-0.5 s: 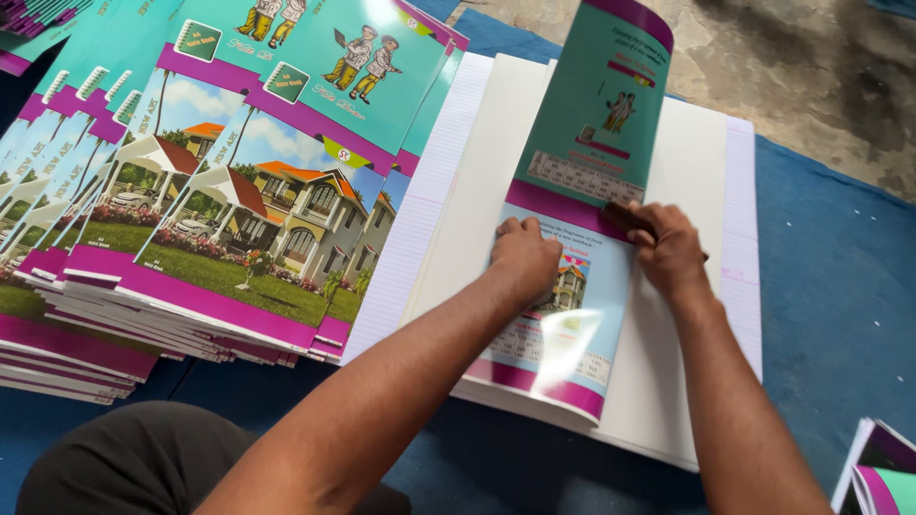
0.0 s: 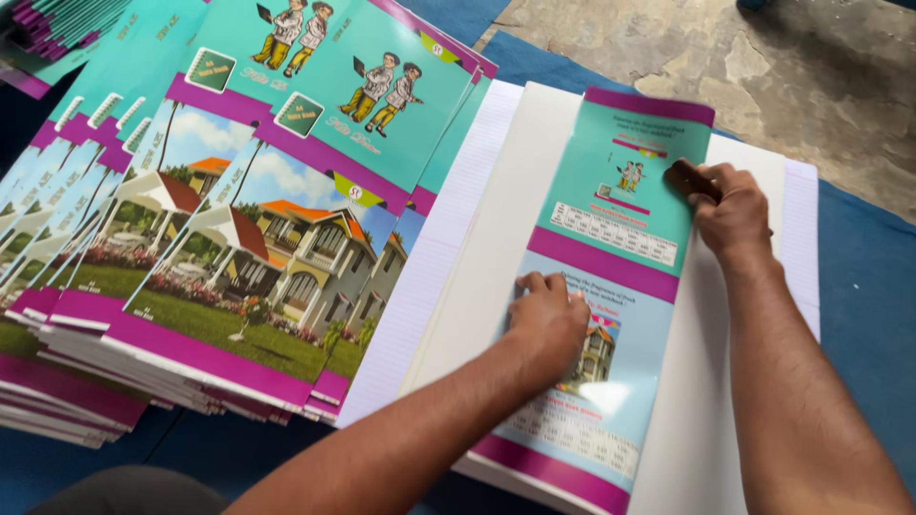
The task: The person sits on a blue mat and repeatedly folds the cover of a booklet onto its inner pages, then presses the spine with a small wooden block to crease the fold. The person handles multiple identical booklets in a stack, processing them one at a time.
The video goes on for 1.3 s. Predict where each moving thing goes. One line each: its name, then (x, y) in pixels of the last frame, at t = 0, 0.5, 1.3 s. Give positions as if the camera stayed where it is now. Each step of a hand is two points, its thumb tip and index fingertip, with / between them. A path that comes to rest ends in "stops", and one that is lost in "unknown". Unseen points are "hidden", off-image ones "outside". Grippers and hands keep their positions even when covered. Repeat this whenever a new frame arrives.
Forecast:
dark wooden block: (710, 195) (723, 135) (687, 225)
right hand: (696, 199)/(703, 173) (710, 144)/(727, 126) (679, 236)/(686, 210)

